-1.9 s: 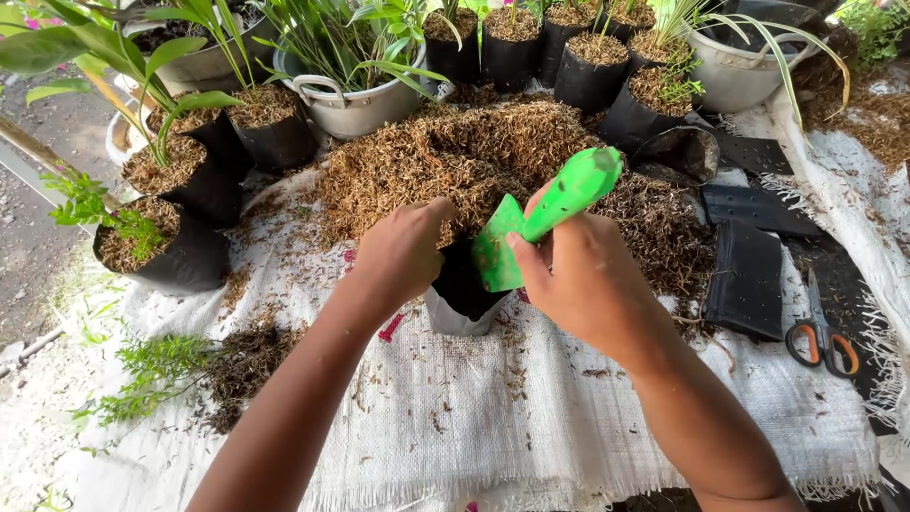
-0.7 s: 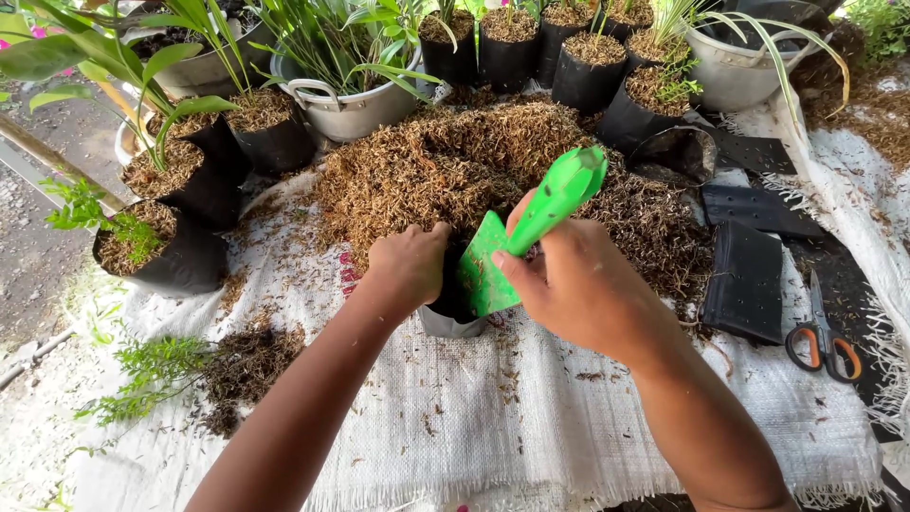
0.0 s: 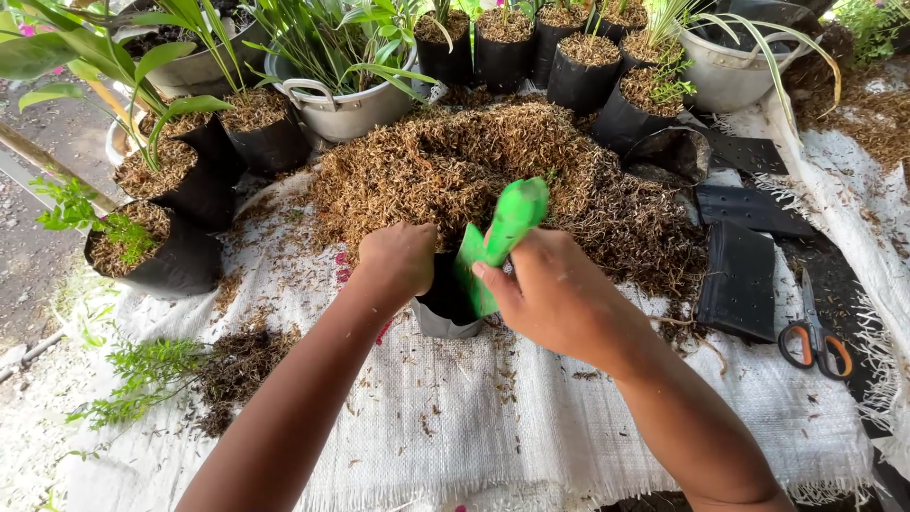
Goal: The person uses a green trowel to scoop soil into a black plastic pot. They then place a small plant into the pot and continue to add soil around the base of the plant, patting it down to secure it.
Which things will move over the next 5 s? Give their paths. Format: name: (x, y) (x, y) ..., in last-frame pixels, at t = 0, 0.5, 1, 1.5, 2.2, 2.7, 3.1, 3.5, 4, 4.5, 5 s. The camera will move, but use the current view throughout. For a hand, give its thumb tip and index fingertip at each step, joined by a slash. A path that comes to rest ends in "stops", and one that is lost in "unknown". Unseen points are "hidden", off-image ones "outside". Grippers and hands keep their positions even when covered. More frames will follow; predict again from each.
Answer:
green plastic trowel: (496, 247) (493, 247) (593, 216) (600, 302) (595, 263) (562, 259) (486, 246) (481, 248) (471, 249) (462, 246) (416, 236)
black plastic polybag pot: (448, 296) (448, 293) (450, 291) (450, 291) (450, 291) (449, 301) (452, 301) (449, 297) (447, 300) (448, 311) (437, 313)
left hand: (417, 261)/(424, 256) (442, 247)/(437, 235) (396, 205)/(412, 204) (395, 242)/(384, 248) (412, 267)/(413, 211) (416, 279)/(433, 271) (428, 338)/(429, 309) (416, 334)/(422, 301) (397, 311)/(415, 305) (404, 330)/(420, 319) (409, 321)/(415, 319)
right hand: (479, 264)/(486, 264) (487, 268)/(493, 268) (571, 234)/(578, 209) (599, 307)/(602, 301) (585, 263)/(593, 252) (548, 275)/(553, 259) (485, 262)/(483, 249) (479, 262)/(481, 259) (471, 262)/(468, 254) (455, 261)/(461, 250) (423, 280)/(429, 222)

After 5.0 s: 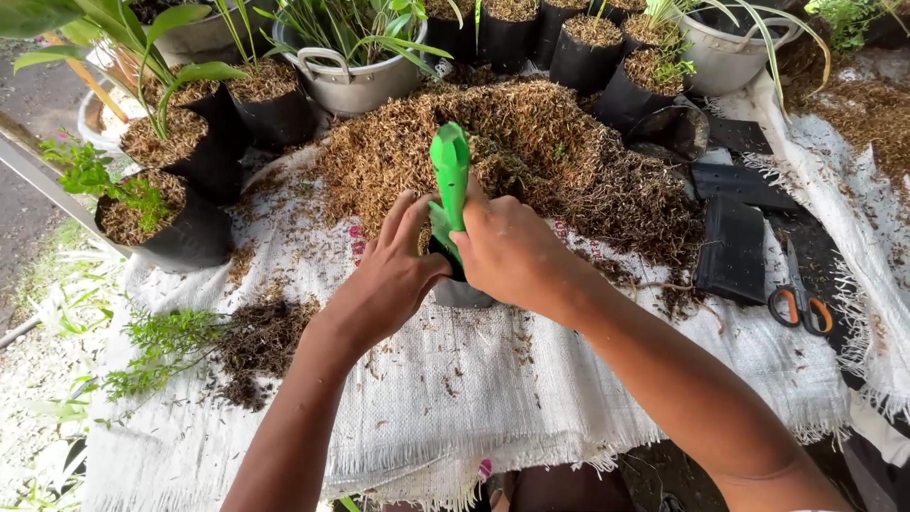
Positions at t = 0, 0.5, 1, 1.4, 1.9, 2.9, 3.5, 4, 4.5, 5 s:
green plastic trowel: (451, 196) (478, 196) (473, 200) (501, 194) (466, 218) (528, 189) (520, 207) (679, 262) (587, 241) (556, 209)
black plastic polybag pot: (458, 279) (467, 278) (468, 275) (473, 267) (464, 283) (468, 269) (465, 274) (484, 259) (482, 298) (466, 282)
left hand: (441, 280)/(445, 280) (440, 280)/(444, 279) (445, 278)/(447, 276) (435, 282)/(443, 277) (431, 292)/(442, 291) (454, 221)/(456, 221) (433, 225)/(438, 220) (509, 299)/(491, 271) (479, 262)/(480, 263) (473, 245)/(477, 242)
right hand: (458, 239)/(462, 183) (473, 217)/(473, 189) (471, 230)/(467, 202) (496, 203)/(495, 196) (467, 242)/(468, 228) (528, 217)/(524, 207) (513, 222)/(516, 222) (676, 254)/(684, 252) (581, 236)/(589, 242) (540, 206)/(562, 211)

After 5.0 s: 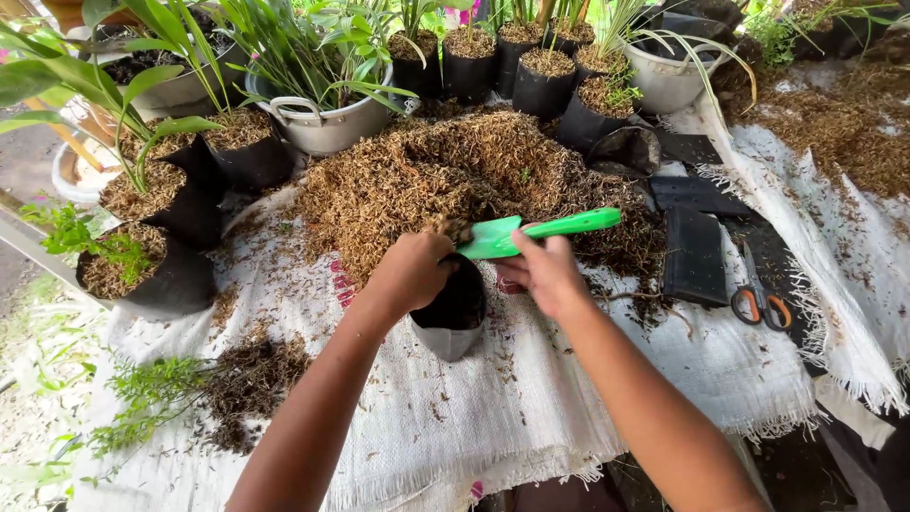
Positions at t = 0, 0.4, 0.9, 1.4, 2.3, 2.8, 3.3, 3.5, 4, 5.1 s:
green plastic trowel: (526, 232) (602, 202) (520, 233) (488, 227) (488, 227) (498, 200) (475, 189) (462, 181) (458, 195) (486, 198)
black plastic polybag pot: (448, 307) (455, 273) stops
left hand: (451, 272)/(454, 268) (438, 238)/(440, 231) (438, 237)/(436, 231) (433, 232)/(430, 230) (438, 233)/(435, 232) (432, 245)/(426, 243) (428, 248)/(429, 234) (407, 250)/(405, 226) (411, 249)/(415, 226) (436, 241)/(429, 210)
right hand: (511, 231)/(533, 233) (601, 201)/(608, 201) (502, 239)/(514, 232) (476, 238)/(473, 207) (476, 232)/(481, 225) (488, 220)/(486, 195) (468, 221)/(457, 201) (459, 205)/(447, 175) (454, 219)/(442, 194) (480, 216)/(467, 195)

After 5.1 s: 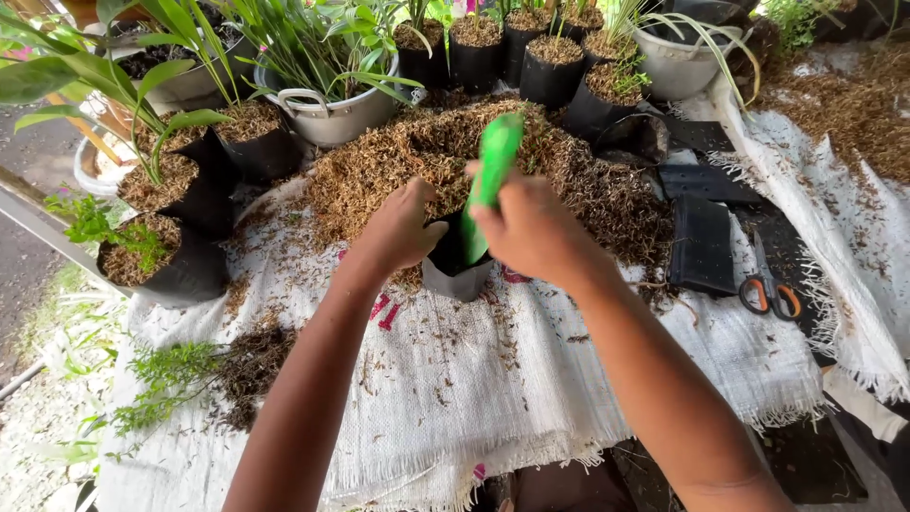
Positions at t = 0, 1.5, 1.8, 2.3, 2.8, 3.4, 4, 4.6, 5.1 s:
green plastic trowel: (488, 185) (481, 217) (483, 218) (462, 227) (493, 217) (574, 246) (585, 211) (536, 190) (562, 187)
black plastic polybag pot: (456, 262) (444, 280) (445, 282) (445, 287) (439, 282) (442, 273) (446, 265) (449, 278) (456, 265)
left hand: (440, 228)/(434, 198) (414, 239)/(425, 221) (417, 248)/(425, 224) (410, 241)/(411, 237) (403, 247)/(402, 237) (433, 226)/(448, 225) (417, 227)/(451, 219) (470, 262)/(459, 201) (506, 279)/(443, 225)
right hand: (482, 203)/(469, 181) (479, 225)/(480, 233) (477, 229)/(480, 235) (464, 241)/(470, 248) (487, 220)/(487, 220) (574, 241)/(581, 247) (583, 209)/(591, 211) (522, 204)/(532, 185) (539, 196)/(554, 182)

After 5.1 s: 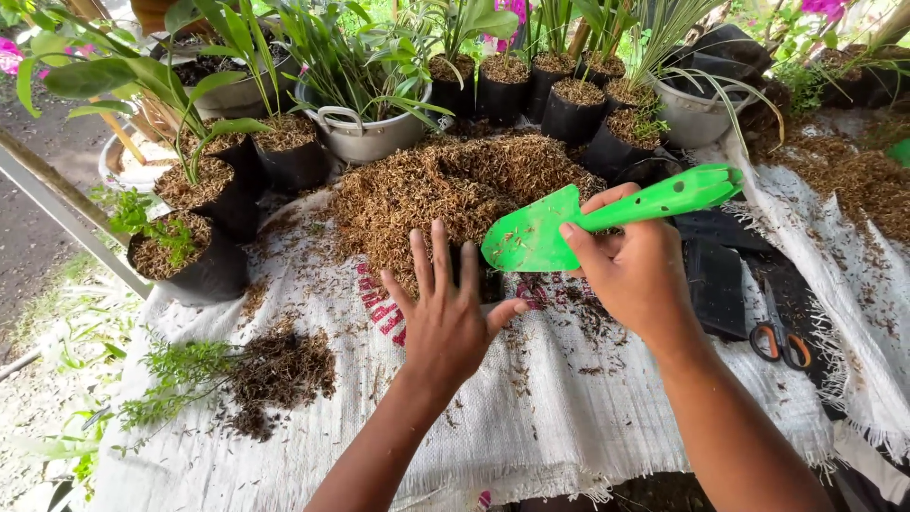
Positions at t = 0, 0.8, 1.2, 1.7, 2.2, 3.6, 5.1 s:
green plastic trowel: (594, 220) (619, 198) (600, 211) (585, 218) (597, 207) (600, 212) (631, 238)
left hand: (530, 305)/(471, 248) (478, 266)/(467, 252) (535, 314)/(530, 246) (531, 290)/(492, 219) (525, 289)/(454, 228) (456, 256)/(477, 218) (484, 254)/(425, 205)
right hand: (571, 227)/(586, 215) (612, 187)/(617, 193) (603, 177)/(603, 204) (605, 176)/(596, 208) (627, 172)/(600, 201) (610, 192)/(615, 196) (607, 235)/(632, 232)

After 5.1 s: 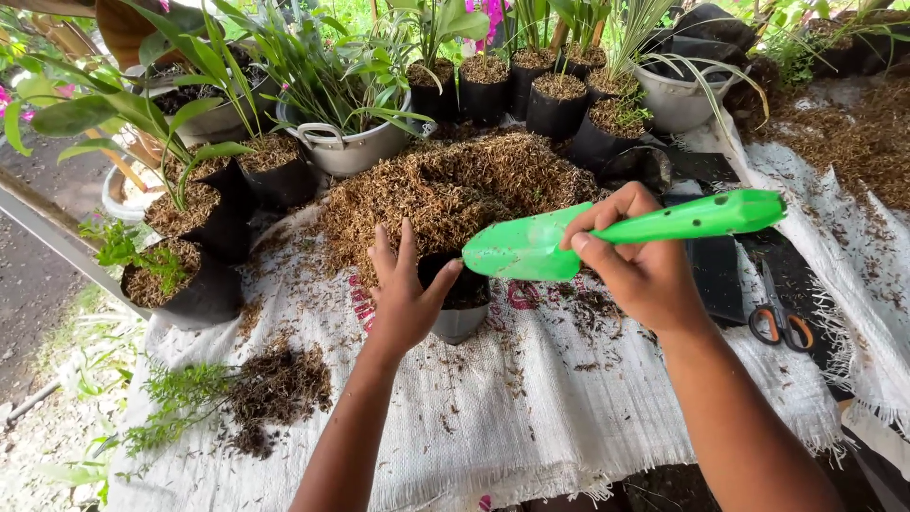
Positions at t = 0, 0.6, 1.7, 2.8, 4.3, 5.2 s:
green plastic trowel: (604, 238) (487, 232) (472, 230) (478, 229) (576, 247) (600, 242)
black plastic polybag pot: (458, 299) (452, 300) (451, 305) (450, 303) (459, 285) (471, 268)
left hand: (464, 262)/(403, 217) (445, 275)/(448, 225) (434, 252)/(438, 252) (413, 272)/(420, 254) (458, 335)/(451, 309) (453, 247)/(449, 214)
right hand: (580, 236)/(605, 231) (475, 255)/(478, 240) (468, 244)/(472, 237) (469, 238)/(471, 239) (563, 249)/(566, 244) (589, 238)/(597, 235)

